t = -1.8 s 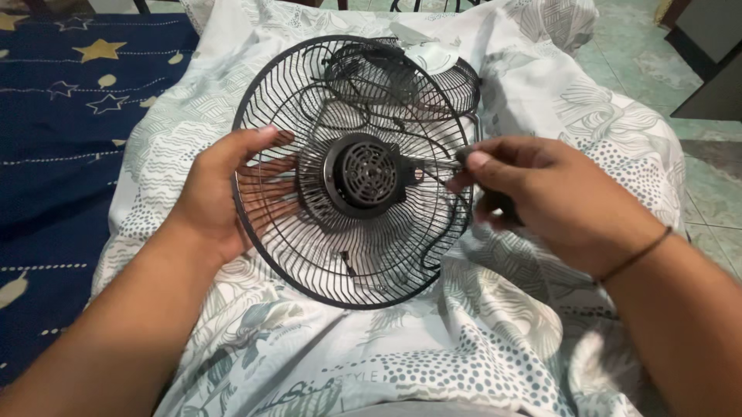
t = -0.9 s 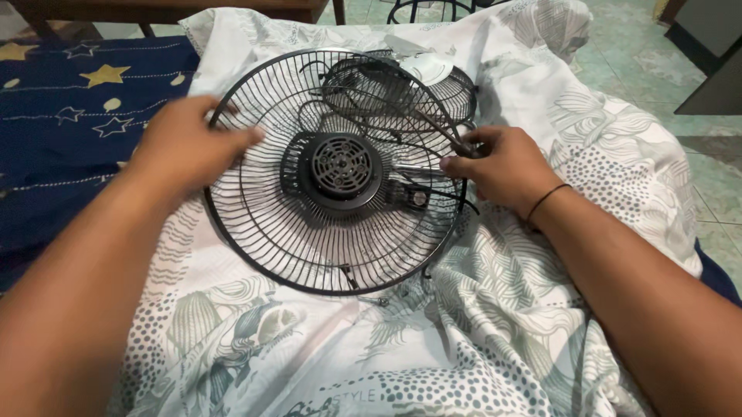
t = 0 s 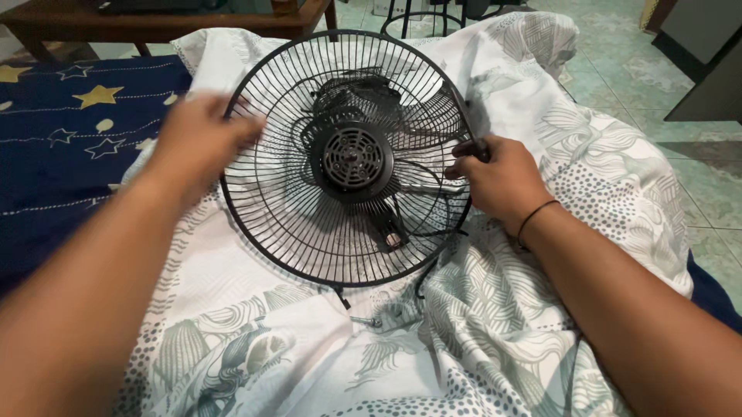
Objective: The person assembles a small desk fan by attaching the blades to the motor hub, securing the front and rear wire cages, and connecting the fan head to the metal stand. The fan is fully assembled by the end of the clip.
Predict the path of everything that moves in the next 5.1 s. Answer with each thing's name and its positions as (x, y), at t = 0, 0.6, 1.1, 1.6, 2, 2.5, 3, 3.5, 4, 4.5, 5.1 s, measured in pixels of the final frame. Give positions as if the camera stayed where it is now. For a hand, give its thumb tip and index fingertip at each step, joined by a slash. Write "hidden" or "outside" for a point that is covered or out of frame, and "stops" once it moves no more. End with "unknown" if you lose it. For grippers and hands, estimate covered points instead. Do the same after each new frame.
black wire fan cage with motor: (351, 159) (332, 157) (339, 161) (329, 169) (327, 171) (324, 168) (326, 151) (321, 150) (335, 145) stops
silver three-blade fan propeller: (403, 82) (403, 82) (403, 82) (403, 82) (403, 73) (403, 64) (403, 57) (402, 43) (422, 21) (423, 9) (338, 63)
black-handled screwdriver: (466, 149) (445, 175) (451, 173) (458, 175) (416, 217) stops
left hand: (259, 122)/(255, 117) (217, 142)/(235, 142) (229, 151)/(242, 144) (215, 147)/(208, 145) (221, 161)/(206, 152) (226, 133)/(196, 105) (253, 106)/(229, 82) (247, 108)/(223, 83) (329, 95)/(321, 93) (384, 102)/(389, 108) (333, 88)/(345, 92)
right hand: (463, 159)/(456, 155) (441, 196)/(447, 201) (446, 191)/(454, 200) (450, 193)/(456, 199) (437, 92)/(441, 100) (425, 94)/(427, 98) (432, 97)/(435, 93) (444, 95)/(442, 91) (461, 97)/(458, 94) (469, 105)/(469, 97) (444, 141)/(439, 151)

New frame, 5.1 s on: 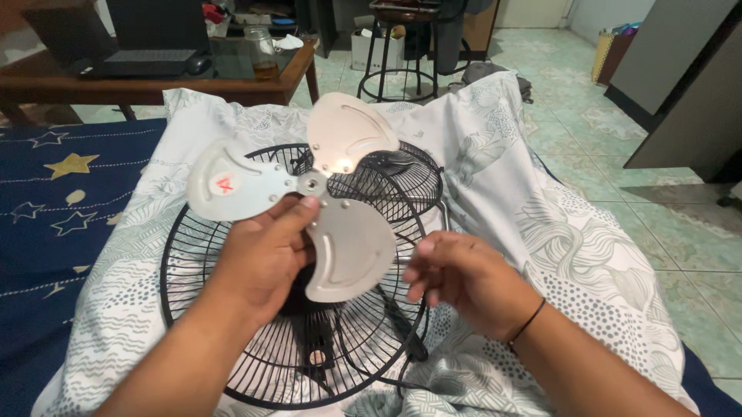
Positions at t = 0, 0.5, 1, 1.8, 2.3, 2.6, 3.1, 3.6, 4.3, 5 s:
black wire fan cage with motor: (306, 276) (306, 276) (303, 275) (286, 319) stops
silver three-blade fan propeller: (311, 184) (256, 170) (223, 186) (247, 253) (289, 304) (286, 295) (307, 303) (181, 244) (232, 270) (282, 295)
left hand: (307, 200)/(322, 199) (253, 188)/(262, 188) (221, 202)/(229, 200) (247, 273)/(246, 245) (287, 303)/(304, 300) (272, 304)/(295, 262) (292, 300)/(302, 269) (182, 265)/(150, 244) (237, 284)/(233, 268) (273, 307)/(279, 288)
right hand: (426, 248)/(421, 257) (462, 231)/(452, 236) (428, 232)/(398, 245) (425, 252)/(424, 241) (362, 379)/(351, 368) (385, 355)/(367, 339) (426, 303)/(398, 313) outside outside (368, 391)/(363, 416)

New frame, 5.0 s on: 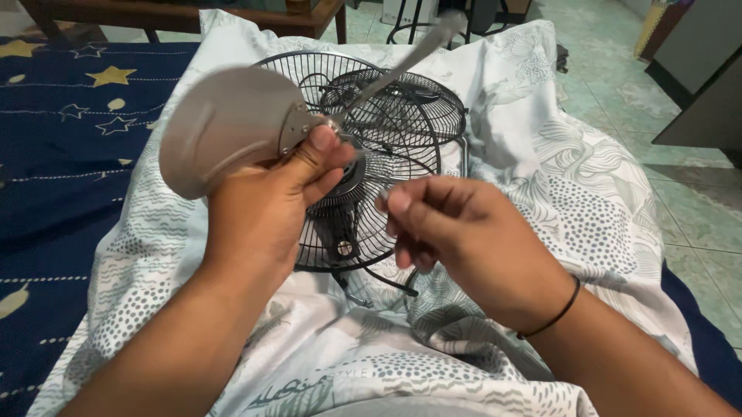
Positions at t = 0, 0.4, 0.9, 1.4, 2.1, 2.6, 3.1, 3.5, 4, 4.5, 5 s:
silver three-blade fan propeller: (332, 123) (362, 125) (374, 135) (376, 136) (389, 143) (390, 141) (393, 147) stops
small silver screw: (381, 203) (374, 138) (380, 142) (379, 144) (388, 153) (389, 157) (393, 161) hidden hidden hidden hidden
left hand: (323, 135)/(325, 130) (351, 140)/(358, 139) (363, 148)/(360, 134) (364, 151)/(367, 147) (372, 164)/(376, 140) (374, 166)/(378, 144) (378, 172)/(381, 150) (374, 177)/(377, 151) (370, 176)/(378, 154) (367, 178)/(376, 152) (374, 175)/(380, 154)
right hand: (395, 198)/(387, 225) (391, 144)/(371, 162) (394, 141)/(384, 169) (392, 138)/(384, 157) (403, 149)/(387, 165) (403, 151)/(392, 172) (407, 158)/(396, 177) (405, 160)/(393, 178) (397, 159)/(385, 176) (405, 168)/(396, 186) (404, 167)/(398, 190)

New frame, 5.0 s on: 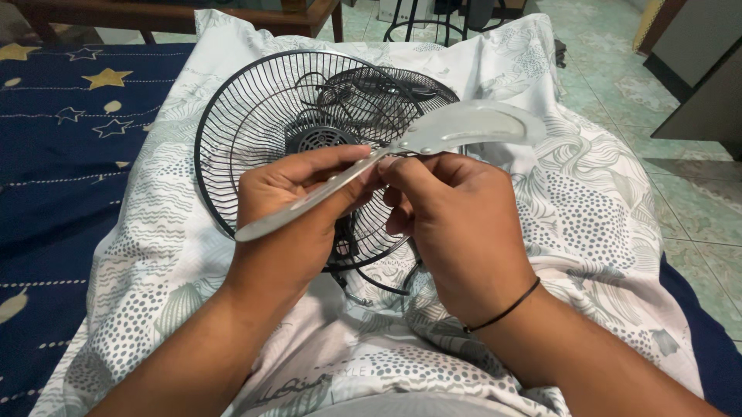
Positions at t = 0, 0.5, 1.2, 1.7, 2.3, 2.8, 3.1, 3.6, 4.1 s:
silver three-blade fan propeller: (387, 149) (387, 153) (388, 150) (394, 144) (389, 153) (363, 146) (364, 156) (373, 179) (374, 182)
left hand: (365, 174)/(370, 153) (362, 181)/(368, 155) (367, 184)/(368, 155) (350, 176)/(371, 144) (359, 153)/(359, 177) (349, 157)/(369, 156) (350, 165)/(374, 171) (360, 184)/(382, 193) (361, 185)/(377, 195)
right hand: (395, 166)/(390, 188) (400, 166)/(393, 187) (398, 165)/(384, 182) (407, 165)/(397, 188) (409, 165)/(398, 171) (381, 160)/(379, 171) (377, 163)/(376, 178) (382, 177)/(383, 190) (382, 195)/(390, 195)

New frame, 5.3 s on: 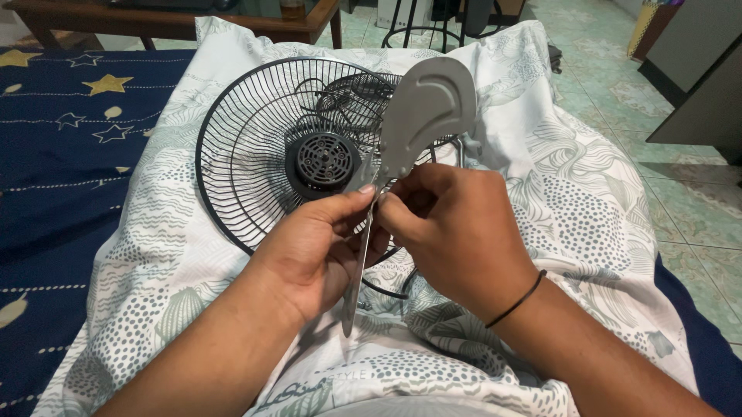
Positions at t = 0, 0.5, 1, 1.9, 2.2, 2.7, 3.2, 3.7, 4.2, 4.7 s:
silver three-blade fan propeller: (378, 186) (376, 185) (379, 187) (378, 188) (377, 189) (378, 188) (379, 193) (363, 181) (424, 135) (449, 115)
left hand: (364, 191)/(378, 199) (362, 192)/(374, 196) (365, 190)/(375, 198) (360, 190)/(341, 193) (363, 191)/(349, 194) (363, 191)/(343, 197) (368, 188)/(343, 193) (335, 186)/(327, 178) (330, 169)/(318, 157) (323, 163)/(320, 160)
right hand: (385, 202)/(397, 210) (386, 204)/(395, 207) (386, 202)/(392, 211) (393, 192)/(378, 219) (391, 197)/(382, 229) (392, 198)/(388, 222) (396, 206)/(380, 232) (445, 174)/(431, 165) (494, 163)/(479, 156) (498, 161)/(482, 154)

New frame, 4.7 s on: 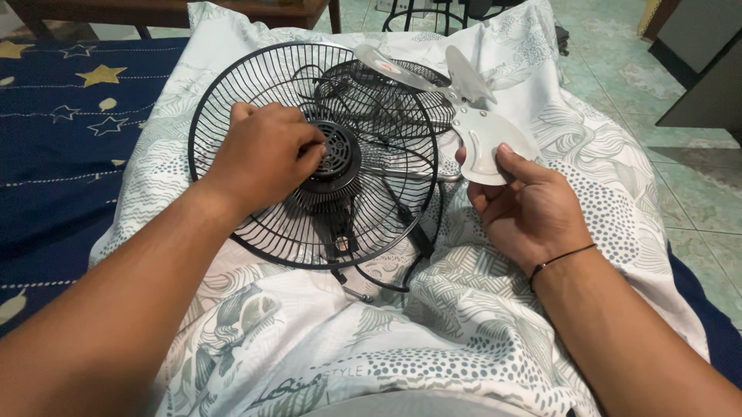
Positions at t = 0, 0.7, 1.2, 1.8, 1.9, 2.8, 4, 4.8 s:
silver three-blade fan propeller: (452, 97) (373, 111) (338, 146) (325, 139) (325, 140) (322, 140) (313, 126) (316, 131)
black-handled screwdriver: (412, 226) (412, 226) (412, 226) (412, 226) (412, 226) (412, 226) (415, 212) (349, 166)
left hand: (320, 151)/(317, 148) (287, 126)/(285, 108) (276, 79)/(277, 118) (316, 135)/(307, 136) (318, 138)/(306, 136) (320, 141)/(302, 144) (307, 125)/(302, 125) (309, 128)/(301, 126)
right hand: (504, 146)/(487, 138) (446, 151)/(431, 138) (408, 163)/(397, 157) (387, 151)/(385, 144) (383, 151)/(381, 144) (385, 142)/(392, 137) (414, 225)/(432, 222) (365, 186)/(376, 176)

